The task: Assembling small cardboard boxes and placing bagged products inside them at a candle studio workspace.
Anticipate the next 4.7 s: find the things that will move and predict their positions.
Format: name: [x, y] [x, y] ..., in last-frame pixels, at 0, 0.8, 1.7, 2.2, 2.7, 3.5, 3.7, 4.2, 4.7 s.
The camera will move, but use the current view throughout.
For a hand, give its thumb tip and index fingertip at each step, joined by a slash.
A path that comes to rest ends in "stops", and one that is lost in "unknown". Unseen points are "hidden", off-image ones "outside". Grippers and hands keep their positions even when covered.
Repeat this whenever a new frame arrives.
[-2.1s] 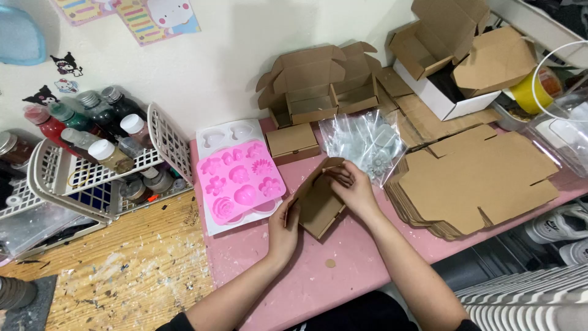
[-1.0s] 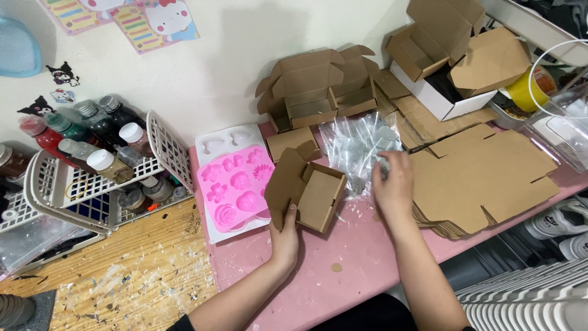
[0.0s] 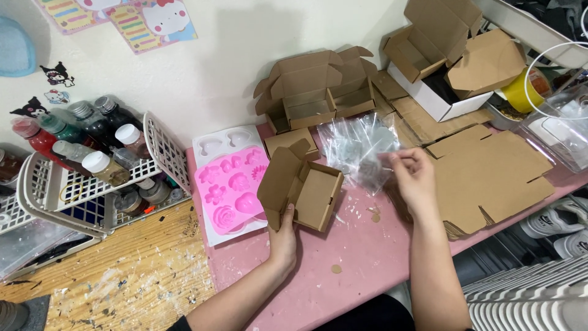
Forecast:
small brown cardboard box: [306, 191] [317, 207] [327, 205] [331, 211] [332, 213] [337, 215] [340, 217] [344, 218] [341, 212]
grey product in clear bag: [372, 172] [329, 194] [323, 214] [322, 223] [319, 226] [333, 219] stops
left hand: [290, 206]/[285, 196] [304, 209]/[302, 189] [308, 209]/[305, 194] [312, 210]/[309, 193] [313, 210]/[313, 202] [311, 211]/[308, 196] [316, 213]/[309, 188] [335, 251]/[306, 191] [336, 239]/[299, 188]
right hand: [393, 155]/[393, 156] [351, 187]/[352, 183] [343, 204]/[349, 188] [346, 216]/[354, 201] [345, 219]/[339, 208] [374, 208]/[373, 190] [368, 207]/[369, 192] [370, 214]/[375, 208] [368, 207]/[374, 186]

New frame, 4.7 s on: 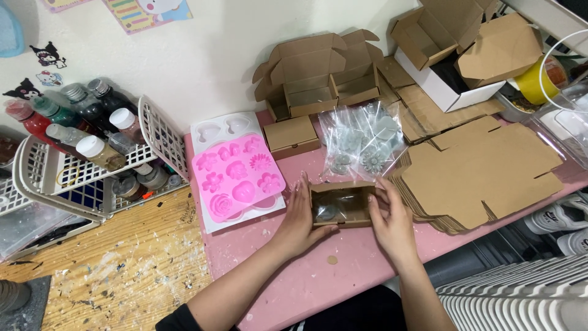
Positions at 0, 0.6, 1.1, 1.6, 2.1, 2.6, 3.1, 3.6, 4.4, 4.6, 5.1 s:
small brown cardboard box: [343, 204] [341, 201] [337, 193] [337, 195] [340, 198] [341, 199] [341, 199] [339, 199] [341, 205] stops
left hand: [337, 231]/[300, 178] [331, 225]/[302, 173] [328, 218]/[300, 169] [328, 218]/[304, 178] [320, 220]/[316, 184] [330, 227]/[319, 189] [332, 231]/[318, 185] [331, 224]/[322, 186] [334, 215]/[330, 186] [331, 227]/[333, 186] [340, 227]/[331, 185]
right hand: [370, 199]/[377, 177] [369, 190]/[370, 163] [366, 183]/[366, 155] [369, 196]/[362, 180] [368, 215]/[364, 191] [359, 231]/[360, 192] [354, 223]/[351, 175] [362, 208]/[342, 193] [360, 208]/[337, 198] [361, 208]/[338, 197] [355, 231]/[343, 192]

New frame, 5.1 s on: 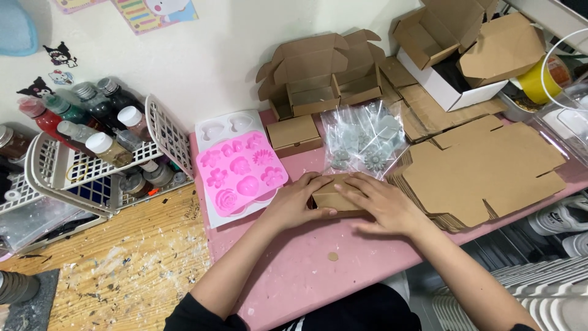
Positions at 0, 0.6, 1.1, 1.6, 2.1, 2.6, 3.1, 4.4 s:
small brown cardboard box: [338, 195] [337, 194] [342, 192] [347, 188] [346, 190] [320, 177] [310, 171] [306, 163]
left hand: [336, 217]/[328, 177] [334, 217]/[334, 183] [333, 221]/[321, 173] [328, 201]/[320, 173] [336, 216]/[316, 165] [296, 185]/[283, 157] [279, 184]/[269, 169] [377, 214]/[377, 206]
right hand: [351, 222]/[339, 183] [358, 210]/[345, 193] [363, 205]/[375, 170] [367, 196]/[374, 171] [356, 216]/[378, 169] [340, 182]/[340, 160] [324, 181]/[331, 148] [419, 204]/[432, 191]

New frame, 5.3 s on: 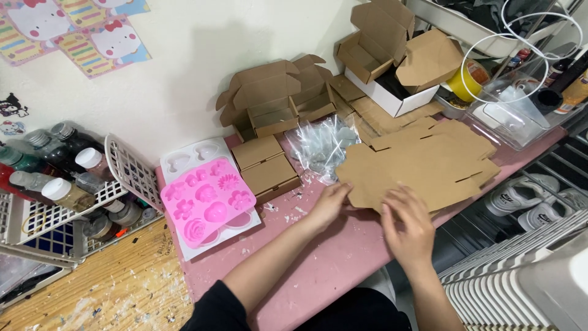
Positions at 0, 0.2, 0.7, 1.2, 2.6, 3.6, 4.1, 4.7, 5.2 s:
die-cut cardboard box blank: [415, 166] [396, 172] [380, 175] [317, 131] [319, 199] [324, 190] [322, 192] [329, 189] [290, 205]
die-cut cardboard box blank: hidden [455, 147] [440, 150] [422, 158] [419, 153] stops
left hand: [349, 183]/[360, 188] [323, 179]/[333, 184] [288, 184]/[302, 192] [246, 179]/[261, 184] [248, 203]/[253, 193] [266, 214]/[271, 209] [266, 214]/[268, 209] [268, 206]/[267, 202] [222, 175]/[203, 160]
right hand: [382, 206]/[382, 200] [411, 218]/[417, 215] [348, 220]/[358, 197] [382, 201]/[385, 180] [372, 191]/[373, 177] [365, 196]/[376, 171] [361, 221]/[374, 175] [391, 223]/[391, 201] [350, 231]/[337, 219]

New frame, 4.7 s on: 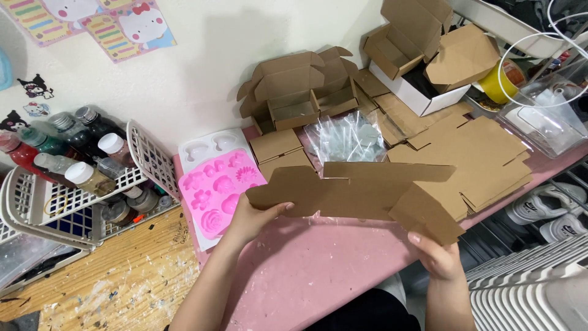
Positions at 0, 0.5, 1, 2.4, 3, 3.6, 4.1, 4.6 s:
die-cut cardboard box blank: [351, 191] [311, 207] [320, 189] [325, 214] [308, 186] [313, 183] [320, 182] [319, 189]
left hand: [289, 206]/[288, 201] [245, 171]/[226, 154] [215, 191]/[270, 172] [282, 207]/[290, 187] [260, 196]/[264, 194] [260, 191]/[264, 186] [270, 203]/[274, 194] [273, 215]/[278, 210]
right hand: [418, 234]/[419, 211] [375, 240]/[364, 226] [376, 231]/[362, 220] [362, 259]/[352, 250] [360, 229]/[349, 217] [379, 213]/[378, 196] [367, 192]/[390, 155] [372, 190]/[376, 171]

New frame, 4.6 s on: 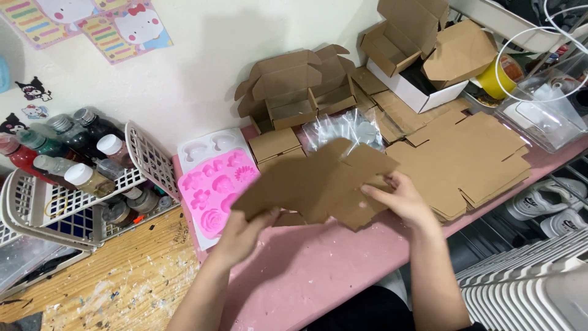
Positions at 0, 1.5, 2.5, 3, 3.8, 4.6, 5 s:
die-cut cardboard box blank: [317, 187] [312, 164] [339, 179] [341, 179] [332, 176] [333, 177] [336, 181]
left hand: [272, 213]/[277, 208] [257, 186]/[251, 178] [286, 218]/[291, 206] [287, 217]/[294, 208] [279, 200]/[278, 188] [281, 199]/[283, 193] [286, 202]/[292, 194]
right hand: [370, 187]/[374, 168] [361, 254]/[358, 215] [385, 206]/[396, 187] [378, 206]/[382, 197] [382, 215]/[383, 199] [381, 221]/[381, 207] [381, 223]/[377, 206]

